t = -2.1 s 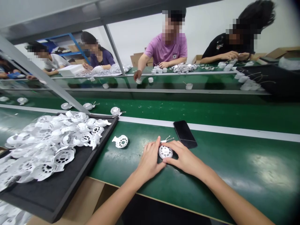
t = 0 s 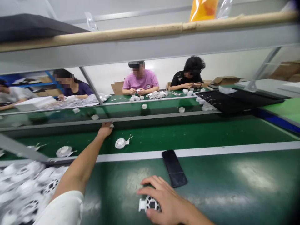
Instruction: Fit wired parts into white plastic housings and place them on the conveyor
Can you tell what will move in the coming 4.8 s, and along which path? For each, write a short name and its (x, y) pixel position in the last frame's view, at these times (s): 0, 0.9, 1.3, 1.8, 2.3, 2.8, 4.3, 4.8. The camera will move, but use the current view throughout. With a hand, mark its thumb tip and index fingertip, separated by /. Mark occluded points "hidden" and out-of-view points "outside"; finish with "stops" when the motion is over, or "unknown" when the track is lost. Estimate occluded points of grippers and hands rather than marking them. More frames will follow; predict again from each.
white perforated plastic housing: (151, 204) (146, 207) (134, 217) (129, 224) (125, 220) (140, 175) (86, 160) (86, 160)
round white wired part: (111, 126) outside outside outside outside (139, 178) (86, 159) (86, 159)
black smartphone: (174, 167) (174, 167) (174, 167) (174, 167) (174, 167) (168, 164) (157, 168) (154, 171)
left hand: (114, 126)/(111, 124) (133, 216)/(138, 209) (141, 224)/(133, 187) outside/(135, 189) outside/(135, 188) (141, 169)/(140, 160) (148, 161)/(156, 158) (146, 161)/(153, 161)
right hand: (148, 216)/(138, 196) (151, 208)/(146, 186) (139, 222)/(139, 192) outside/(136, 202) outside/(138, 203) (158, 183)/(162, 162) (163, 172)/(162, 161) (161, 182)/(159, 163)

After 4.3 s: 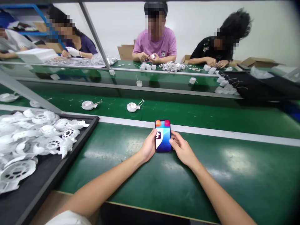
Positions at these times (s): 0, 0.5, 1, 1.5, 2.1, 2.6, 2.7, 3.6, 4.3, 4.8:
black smartphone: (163, 136) (160, 138) (160, 136) (161, 137) (162, 137) (162, 139) (162, 141) (164, 143) stops
left hand: (158, 127)/(164, 126) (156, 127)/(161, 128) (155, 133)/(157, 124) (156, 135)/(158, 125) (152, 131)/(165, 131) (152, 132)/(166, 133) (153, 133)/(167, 134) (156, 135)/(168, 135) stops
right hand: (171, 139)/(169, 131) (166, 146)/(166, 132) (161, 154)/(166, 130) (161, 155)/(168, 129) (161, 158)/(169, 131) (168, 149)/(173, 129) (171, 146)/(176, 127) (171, 146)/(172, 130) stops

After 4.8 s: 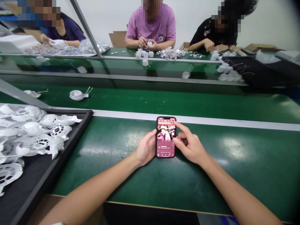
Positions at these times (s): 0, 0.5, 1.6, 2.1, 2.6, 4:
black smartphone: (166, 137) (166, 137) (164, 134) (165, 136) (163, 133) (176, 120)
left hand: (157, 129)/(170, 128) (157, 128)/(169, 128) (155, 127)/(170, 127) (157, 128)/(171, 129) (154, 126)/(167, 125) (124, 85)/(122, 81)
right hand: (174, 140)/(174, 122) (174, 139)/(174, 123) (173, 142)/(175, 120) (173, 138)/(172, 123) (171, 149)/(171, 123) (172, 134)/(182, 112)

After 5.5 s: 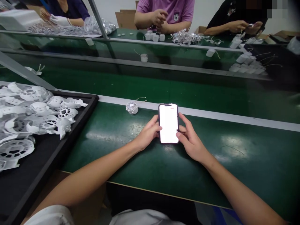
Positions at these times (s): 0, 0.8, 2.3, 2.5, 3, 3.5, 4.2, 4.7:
black smartphone: (169, 124) (170, 125) (162, 130) (161, 131) (160, 132) (162, 128) (165, 126) (165, 126)
left hand: (163, 127)/(166, 116) (164, 130)/(167, 118) (157, 113)/(157, 118) (161, 116)/(154, 120) (162, 117)/(153, 121) (155, 117)/(161, 113) (161, 128)/(168, 114) (160, 128)/(166, 113)
right hand: (177, 133)/(179, 114) (175, 135)/(179, 114) (167, 151)/(171, 121) (167, 151)/(170, 122) (167, 153)/(168, 124) (166, 150)/(173, 119) (168, 148)/(177, 116) (168, 149)/(177, 116)

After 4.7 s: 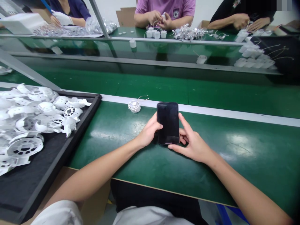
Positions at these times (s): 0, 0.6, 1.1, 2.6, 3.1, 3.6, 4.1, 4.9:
black smartphone: (168, 124) (168, 124) (168, 125) (164, 128) (190, 120) (201, 119) (226, 135) (218, 142)
round white wired part: (133, 43) (133, 43) (133, 43) (133, 43) (133, 43) (130, 37) (131, 44) (121, 164)
left hand: (163, 126)/(168, 111) (162, 127)/(167, 112) (163, 127)/(167, 112) (158, 117)/(164, 111) (129, 69)/(125, 62) (122, 66)/(120, 56) (127, 70)/(126, 67) (139, 165)/(129, 146)
right hand: (171, 146)/(180, 114) (172, 145)/(179, 114) (176, 139)/(179, 115) (170, 140)/(163, 126) (186, 121)/(185, 113) (174, 126)/(172, 114) (189, 125)/(187, 123) (145, 159)/(144, 151)

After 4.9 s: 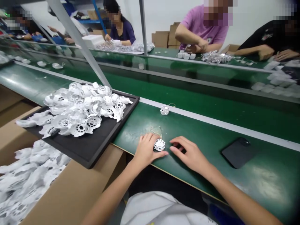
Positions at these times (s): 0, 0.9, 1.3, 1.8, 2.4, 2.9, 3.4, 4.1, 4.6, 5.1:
round white wired part: (165, 110) (165, 110) (164, 111) (185, 159) (186, 154) (187, 154) (188, 138) stops
round white wired part: (160, 145) (159, 145) (157, 139) (152, 134) (152, 134) (152, 134) (152, 134) (152, 134) (152, 134) (154, 133)
white perforated plastic housing: hidden hidden hidden hidden hidden hidden (157, 150) (147, 144) (152, 158) (171, 153)
left hand: (165, 153)/(159, 138) (165, 152)/(162, 141) (161, 143)/(157, 133) (188, 168)/(186, 149) (191, 162)/(188, 148) (145, 133)/(144, 126) (149, 139)/(148, 128) (141, 147)/(144, 140) (148, 162)/(156, 159) (156, 140)/(151, 128)
right hand: (173, 148)/(171, 144) (161, 146)/(161, 146) (161, 115)/(165, 108) (193, 169)/(184, 156) (190, 157)/(186, 153) (190, 160)/(187, 154) (174, 169)/(173, 150) (158, 167)/(152, 152) (160, 166)/(152, 156) (176, 152)/(176, 144)

